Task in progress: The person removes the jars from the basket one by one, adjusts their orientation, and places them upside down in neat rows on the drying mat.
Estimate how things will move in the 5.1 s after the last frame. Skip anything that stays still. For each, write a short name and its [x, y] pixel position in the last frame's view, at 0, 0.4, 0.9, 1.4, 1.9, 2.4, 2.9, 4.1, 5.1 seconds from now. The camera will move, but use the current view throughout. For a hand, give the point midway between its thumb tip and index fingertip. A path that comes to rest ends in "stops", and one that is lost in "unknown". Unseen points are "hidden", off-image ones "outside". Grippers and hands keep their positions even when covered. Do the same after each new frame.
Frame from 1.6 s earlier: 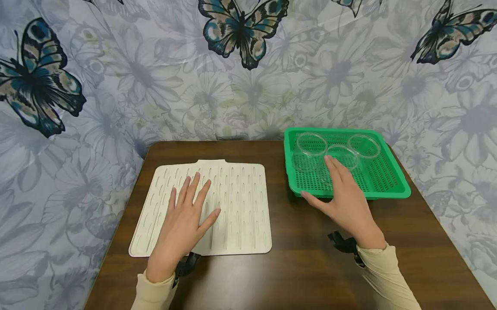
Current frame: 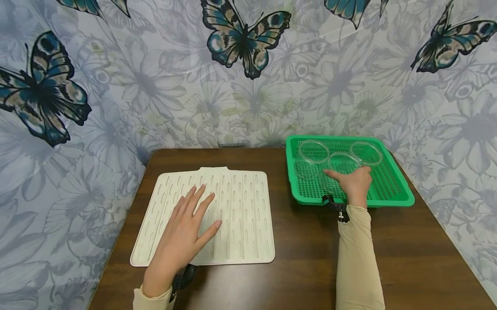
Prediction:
clear plastic jar: [339, 174] [340, 173] [343, 166] [314, 164] [270, 182] [260, 187] [259, 191] [256, 218] [247, 209]
left hand: [216, 210] [215, 208] [216, 206] [221, 194] [238, 186] [257, 190] [253, 192] [238, 216] [193, 211]
right hand: [347, 168] [347, 169] [347, 161] [316, 164] [270, 181] [252, 188] [244, 195] [276, 216] [267, 207]

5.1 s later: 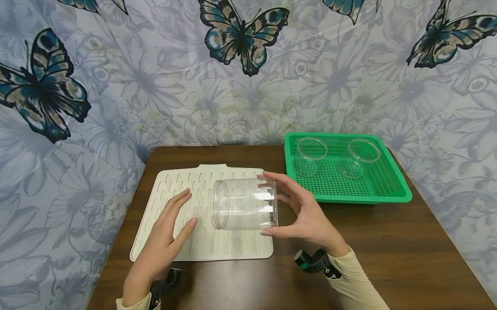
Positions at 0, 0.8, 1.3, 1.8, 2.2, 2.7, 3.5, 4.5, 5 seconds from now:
clear plastic jar: [245, 204] [239, 201] [232, 196] [204, 183] [182, 175] [168, 176] [160, 176] [165, 175] [165, 175]
left hand: [192, 206] [169, 244] stops
right hand: [265, 203] [257, 202] [237, 196] [202, 181] [175, 174] [158, 171] [149, 169] [155, 153] [157, 157]

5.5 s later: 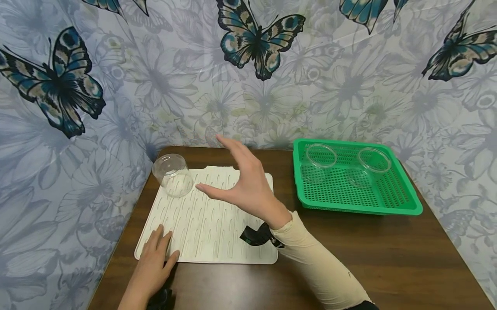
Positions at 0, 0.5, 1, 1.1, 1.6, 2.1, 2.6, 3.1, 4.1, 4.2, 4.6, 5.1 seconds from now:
clear plastic jar: [318, 164] [318, 164] [318, 164] [318, 164] [318, 164] [318, 162] [318, 162] [320, 162] [323, 148] [321, 148] [304, 149] [269, 164]
left hand: [173, 245] [174, 245] [174, 244] [174, 244] [174, 244] [174, 245] [174, 245] [174, 244] [174, 243] [174, 241] [182, 216] [209, 190]
right hand: [207, 161] [277, 146] [323, 142] [327, 141] [332, 149] [326, 157] [324, 159] [325, 157] [326, 144] [324, 145] [307, 151] [268, 166]

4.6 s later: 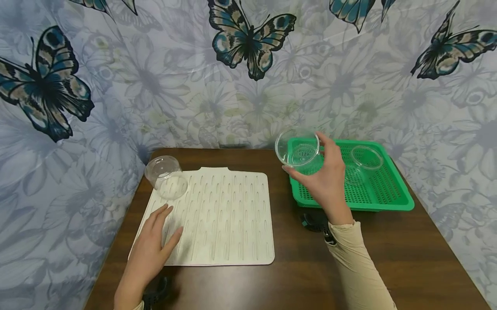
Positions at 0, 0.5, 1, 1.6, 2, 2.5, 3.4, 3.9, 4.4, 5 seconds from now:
clear plastic jar: [298, 149] [263, 165] [248, 171] [244, 174] [247, 176] [238, 176] [244, 185] [245, 180] [244, 178] [241, 177]
left hand: [177, 219] [203, 192] [223, 182] [225, 178] [227, 179] [216, 180] [212, 186] [195, 194] [165, 234] [162, 245]
right hand: [301, 150] [263, 167] [241, 176] [227, 182] [230, 183] [241, 183] [263, 179] [267, 175] [265, 174] [262, 174]

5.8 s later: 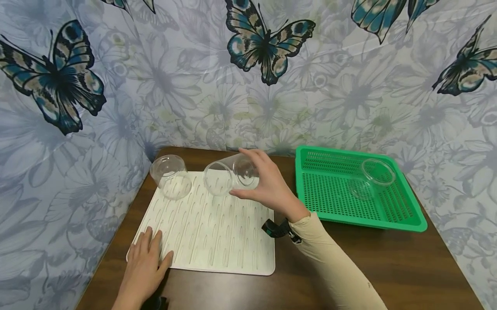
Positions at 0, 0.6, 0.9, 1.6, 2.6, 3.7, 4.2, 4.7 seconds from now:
clear plastic jar: [231, 175] [213, 176] [209, 178] stops
right hand: [234, 171] [209, 169] [202, 172] [198, 171] [200, 168] [262, 151] [353, 143] [394, 157]

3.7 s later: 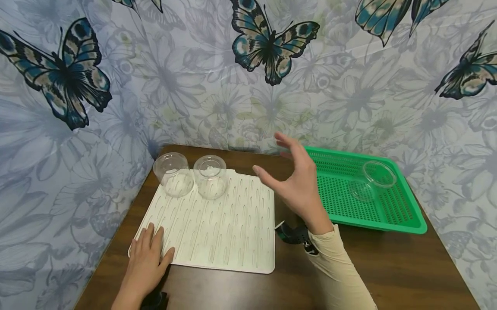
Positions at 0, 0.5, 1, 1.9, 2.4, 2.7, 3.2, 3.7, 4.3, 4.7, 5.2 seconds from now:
clear plastic jar: [373, 181] [373, 181] [373, 181] [372, 181] [372, 180] [371, 181] [376, 177] [387, 165] [379, 158] [365, 155] [335, 154]
right hand: [266, 150] [356, 144] [396, 159] [387, 179] [382, 182] [383, 181] [387, 174] [398, 159] [386, 154] [368, 153] [336, 154]

